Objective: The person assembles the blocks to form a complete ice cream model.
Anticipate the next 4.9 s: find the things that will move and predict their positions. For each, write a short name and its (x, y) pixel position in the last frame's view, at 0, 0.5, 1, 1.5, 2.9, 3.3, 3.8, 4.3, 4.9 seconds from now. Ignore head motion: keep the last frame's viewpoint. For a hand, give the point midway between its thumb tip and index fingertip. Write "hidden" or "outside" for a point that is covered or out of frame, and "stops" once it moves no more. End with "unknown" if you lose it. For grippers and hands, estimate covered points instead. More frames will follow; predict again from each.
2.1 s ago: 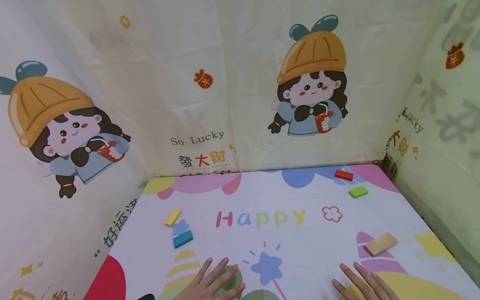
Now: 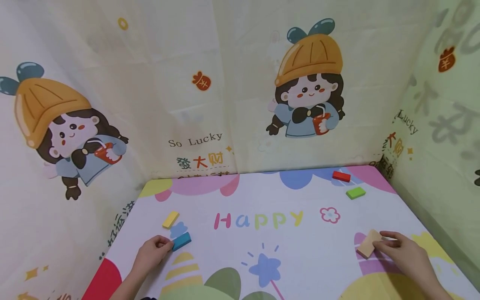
plain wooden block: (369, 243) (348, 247) (326, 253) (305, 258) (295, 259) stops
blue block: (181, 242) (181, 241) (181, 242) (183, 242) (221, 229) (242, 225) (262, 225) (274, 227) (288, 233)
left hand: (168, 247) (168, 249) (169, 250) (171, 251) (210, 237) (231, 233) (252, 232) (265, 233) (279, 239)
right hand: (382, 239) (358, 242) (332, 248) (310, 252) (298, 255) stops

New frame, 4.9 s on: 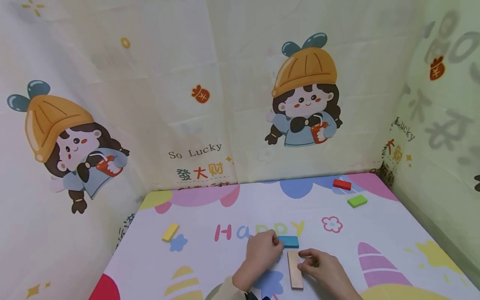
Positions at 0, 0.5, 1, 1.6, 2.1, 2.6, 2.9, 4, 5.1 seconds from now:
left hand: (280, 248) (283, 252) (283, 254) (284, 256) (285, 259) (302, 277) stops
right hand: (298, 265) (298, 266) (300, 260) (300, 262) (300, 261) (314, 254) (334, 246) (384, 217) (368, 200)

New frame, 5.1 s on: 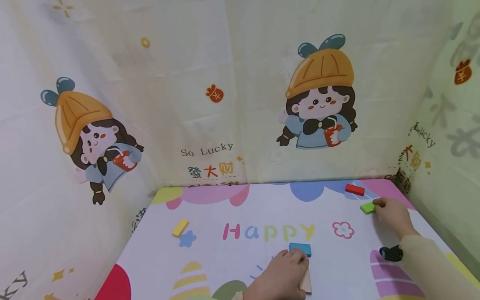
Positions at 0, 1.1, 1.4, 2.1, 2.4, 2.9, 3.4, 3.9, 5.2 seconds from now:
green block: (368, 208) (351, 214) (342, 215) (321, 223) (315, 225) (304, 231) (299, 237) stops
right hand: (382, 206) (363, 216) (353, 217) (330, 224) (324, 226) (312, 232) (306, 239) (306, 238) (357, 215)

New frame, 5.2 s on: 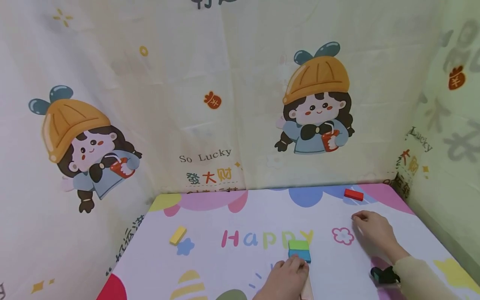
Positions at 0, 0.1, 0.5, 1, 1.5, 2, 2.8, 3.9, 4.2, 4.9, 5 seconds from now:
red block: (354, 195) (354, 195) (354, 195) (354, 195) (353, 195) (354, 197) (348, 200) (331, 206) (325, 209) (311, 216) (310, 216)
right hand: (356, 220) (363, 218) (373, 213) (366, 199) (364, 201) (365, 204) (359, 207) (341, 214) (334, 216) (319, 221) (318, 222)

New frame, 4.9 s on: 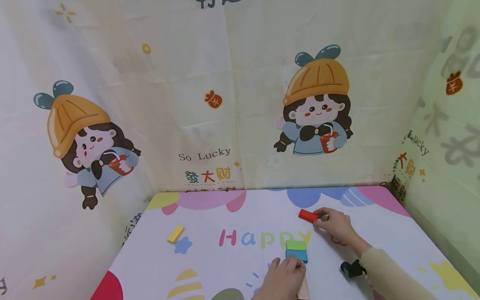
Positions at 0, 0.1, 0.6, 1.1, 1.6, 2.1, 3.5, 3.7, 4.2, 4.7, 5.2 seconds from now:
red block: (308, 216) (307, 217) (301, 221) (296, 227) (295, 232) stops
left hand: (310, 290) (310, 290) (310, 292) (310, 292) (311, 292) (311, 292) (262, 276) (248, 274) (214, 257) (175, 240) (167, 241)
right hand: (317, 221) (315, 222) (309, 226) (304, 232) (303, 236) (303, 239) (300, 253) (299, 261) stops

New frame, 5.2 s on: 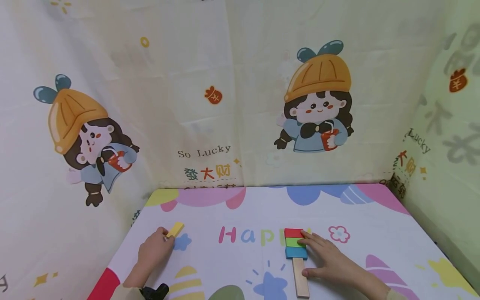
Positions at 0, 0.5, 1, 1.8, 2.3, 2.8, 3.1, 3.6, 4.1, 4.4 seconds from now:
yellow block: (175, 230) (175, 230) (178, 229) (197, 224) (207, 222) (219, 220) (225, 218) (235, 218) (246, 217) (254, 218)
left hand: (166, 239) (167, 242) (170, 240) (190, 235) (201, 232) (214, 230) (221, 229) (231, 227) (241, 226) (249, 227)

